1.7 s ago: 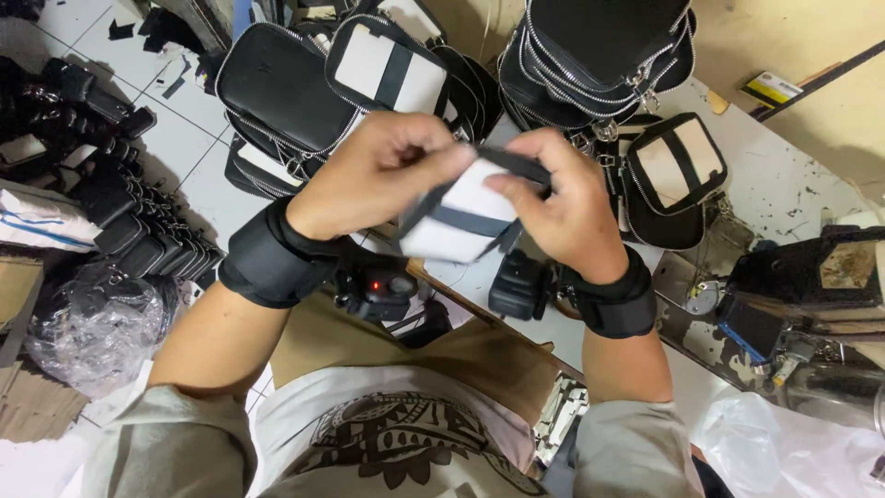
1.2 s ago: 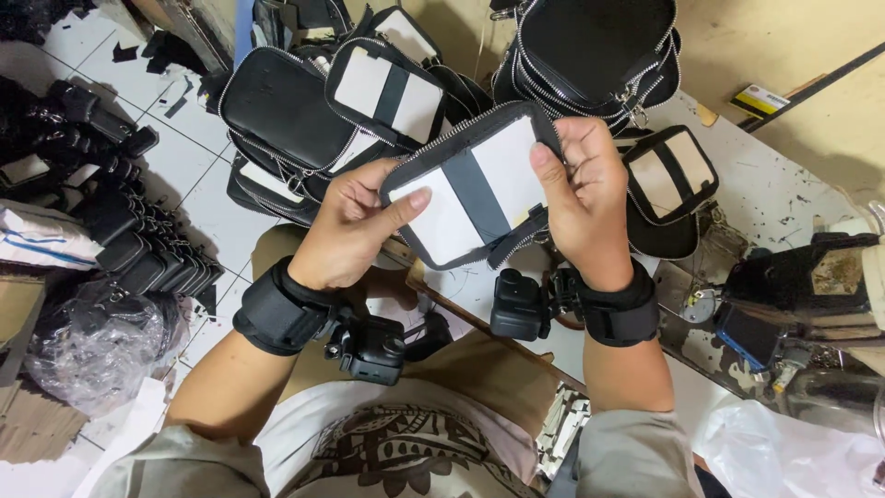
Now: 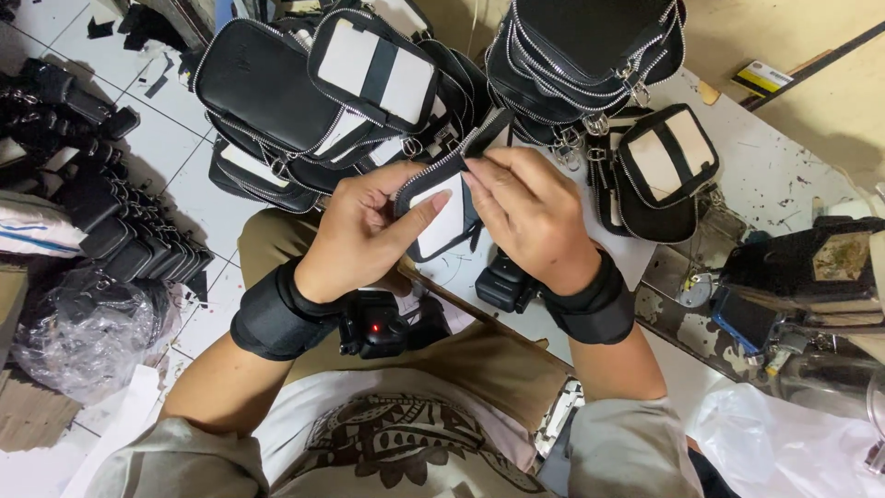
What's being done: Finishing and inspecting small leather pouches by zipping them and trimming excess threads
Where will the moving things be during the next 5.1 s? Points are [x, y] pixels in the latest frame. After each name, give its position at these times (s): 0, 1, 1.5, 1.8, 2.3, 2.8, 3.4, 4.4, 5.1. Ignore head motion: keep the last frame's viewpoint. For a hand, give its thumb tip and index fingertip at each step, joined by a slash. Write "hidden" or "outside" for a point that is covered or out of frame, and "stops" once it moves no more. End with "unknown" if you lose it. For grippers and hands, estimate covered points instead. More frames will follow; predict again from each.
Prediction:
black zip pouch with white panel: [451, 191] [448, 201] [449, 209] [448, 214] [451, 219] [452, 224] stops
right hand: [473, 171]/[466, 165] [471, 174]/[467, 172] [470, 176]/[462, 175] [478, 172]/[471, 178] [483, 173]/[476, 178] [480, 178]/[474, 181] [482, 178]/[475, 180] [487, 180]/[474, 177] [474, 189]/[467, 185]

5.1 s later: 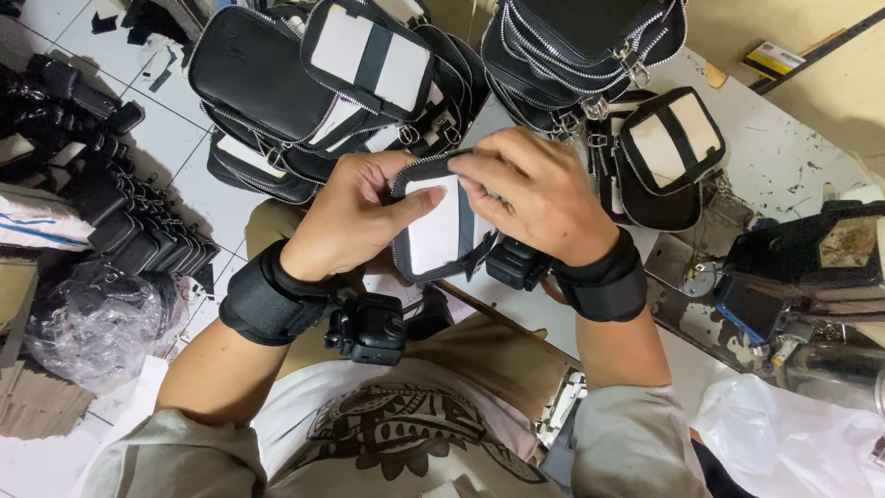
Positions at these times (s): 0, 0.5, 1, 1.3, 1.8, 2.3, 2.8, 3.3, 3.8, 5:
black zip pouch with white panel: [444, 214] [444, 216] [444, 217] [444, 216] [440, 79] [660, 1] [638, 24] outside stops
black zip pouch with white panel and metal clasp: [672, 140] [672, 140] [672, 140] [672, 140] [672, 140] [672, 140] [672, 140] [659, 130] [684, 110] [433, 163]
left hand: [442, 197]/[451, 181] [444, 200]/[453, 183] [444, 200]/[453, 184] [443, 198]/[452, 185] [427, 86]/[422, 100] outside [605, 108]/[628, 1] [476, 182]/[484, 114] [444, 223]/[456, 172] [381, 164]/[375, 99]
right hand: [468, 174]/[461, 169] [474, 170]/[468, 170] [481, 165]/[474, 163] [471, 166]/[467, 171] [656, 98]/[651, 98] [814, 113]/[806, 118] [714, 120]/[726, 117] [608, 170]/[648, 160] [679, 155]/[687, 157] [513, 112]/[524, 116]

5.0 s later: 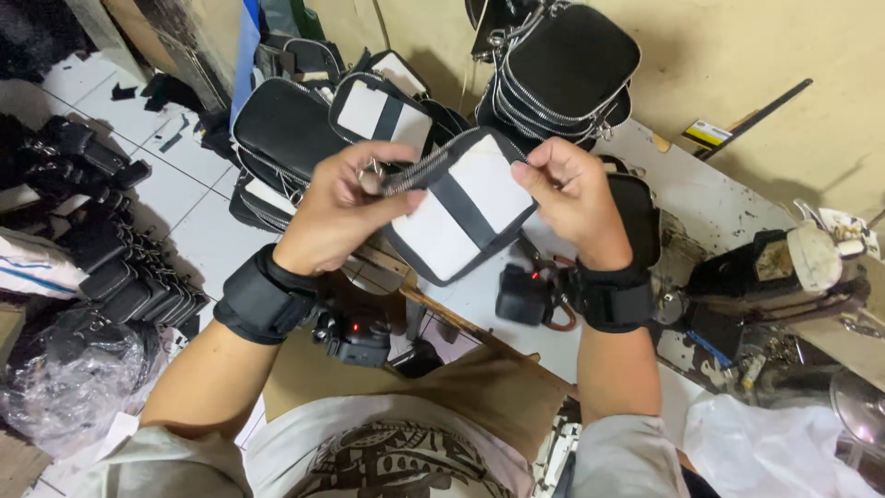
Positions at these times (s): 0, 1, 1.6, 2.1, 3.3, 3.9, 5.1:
black zip pouch with white panel and metal clasp: [456, 205] [461, 210] [459, 217] [456, 221] [450, 218] [452, 226] [441, 208]
left hand: [420, 201]/[416, 153] [451, 221]/[454, 199] [441, 230]/[447, 206] [435, 232]/[443, 214] [444, 216]/[445, 203] [442, 222]/[441, 199] [433, 209]/[428, 179]
right hand: [518, 168]/[527, 172] [502, 180]/[496, 157] [508, 187]/[508, 166] [515, 180]/[511, 185] [512, 186]/[511, 184] [505, 200]/[494, 205] [507, 197]/[507, 187]

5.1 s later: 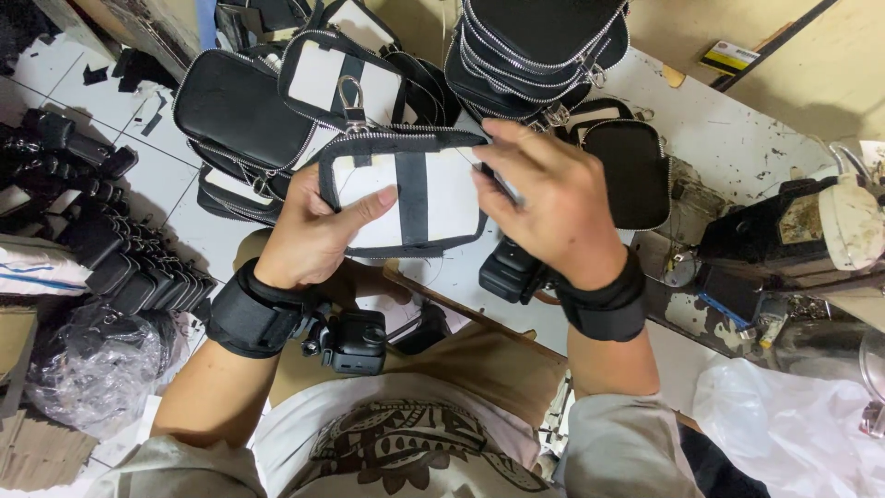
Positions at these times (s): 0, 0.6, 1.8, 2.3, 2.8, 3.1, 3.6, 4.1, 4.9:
black zip pouch with white panel and metal clasp: [405, 192] [405, 195] [410, 216] [414, 222] [412, 219] [407, 211] [408, 208] [414, 212] [415, 221]
left hand: [399, 192]/[392, 158] [396, 196]/[390, 165] [398, 214]/[398, 203] [411, 220]/[417, 200] [413, 219]/[417, 198] [403, 211]/[406, 193] [404, 210]/[407, 202] [410, 214]/[419, 198] [412, 223]/[422, 206]
right hand: [481, 170]/[479, 159] [491, 156]/[479, 153] [490, 153]/[491, 148] [447, 188]/[434, 166] [448, 183]/[439, 180] [456, 185]/[454, 181] [435, 186]/[435, 186] [440, 194]/[418, 190] [444, 179]/[442, 185]

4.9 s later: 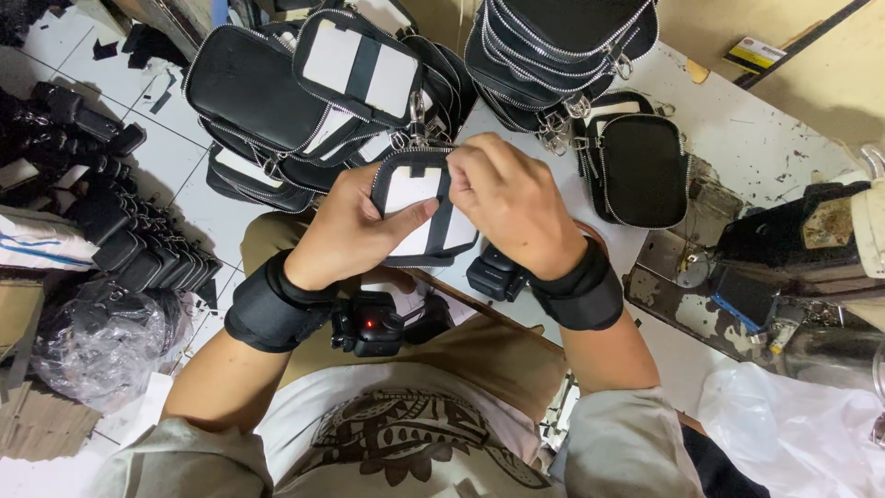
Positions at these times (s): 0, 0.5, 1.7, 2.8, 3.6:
black zip pouch with white panel and metal clasp: [426, 206] [427, 206] [467, 201] [478, 212] [473, 207]
left hand: [423, 208]/[433, 190] [422, 205]/[433, 187] [473, 197]/[475, 180] [477, 207]/[477, 188] [470, 202]/[469, 185]
right hand: [458, 164]/[456, 169] [460, 163]/[455, 171] [490, 171]/[499, 161] [535, 175]/[528, 185] [513, 175]/[518, 167]

